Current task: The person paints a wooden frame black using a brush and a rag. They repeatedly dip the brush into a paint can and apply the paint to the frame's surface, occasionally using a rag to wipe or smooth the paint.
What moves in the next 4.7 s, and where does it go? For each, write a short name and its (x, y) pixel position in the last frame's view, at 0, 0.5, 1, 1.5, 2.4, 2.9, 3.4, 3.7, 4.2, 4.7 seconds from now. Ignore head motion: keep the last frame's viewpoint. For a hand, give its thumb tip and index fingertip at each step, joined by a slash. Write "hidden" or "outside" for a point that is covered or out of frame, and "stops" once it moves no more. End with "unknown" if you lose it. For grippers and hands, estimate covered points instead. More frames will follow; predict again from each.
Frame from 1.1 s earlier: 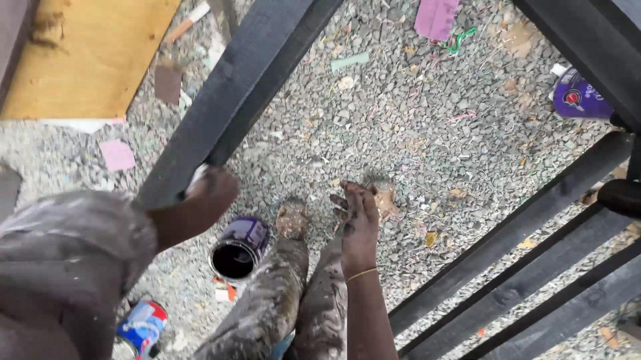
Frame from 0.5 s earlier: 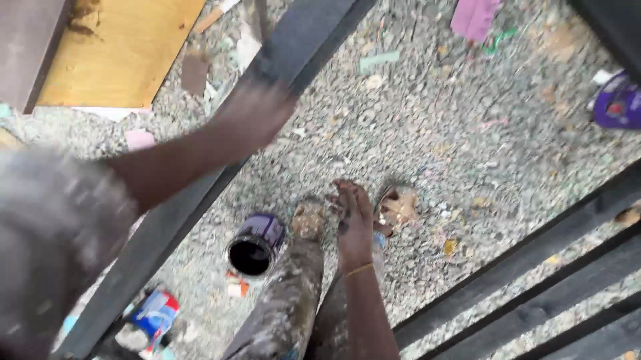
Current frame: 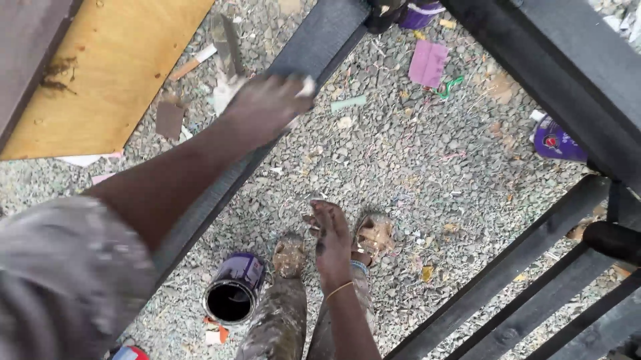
paint-stained white rag: (304, 88) (379, 37) (396, 51) outside outside outside outside outside outside outside
left hand: (276, 118)/(305, 103) (381, 52)/(383, 22) (372, 51)/(375, 44) outside outside outside outside outside outside outside
right hand: (322, 208)/(314, 210) (379, 202)/(367, 202) (428, 190)/(411, 176) (468, 115)/(446, 126) outside outside/(630, 15) outside outside outside outside

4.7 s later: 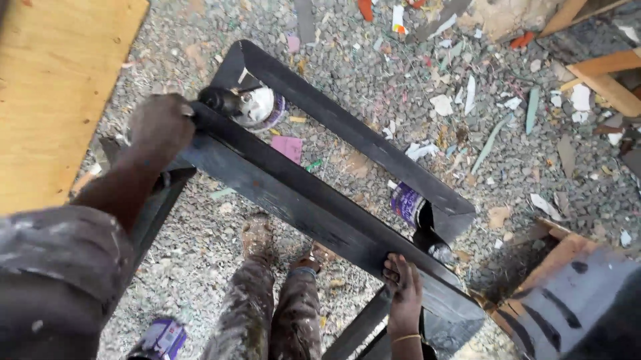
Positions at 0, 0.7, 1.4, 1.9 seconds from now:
paint-stained white rag: (185, 109) (299, 213) (458, 312) (479, 322)
left hand: (189, 121)/(184, 120) (313, 239)/(306, 216) (437, 314)/(439, 311) (464, 315)/(485, 317)
right hand: (406, 261)/(394, 257) (449, 326)/(455, 306) outside/(461, 350) outside

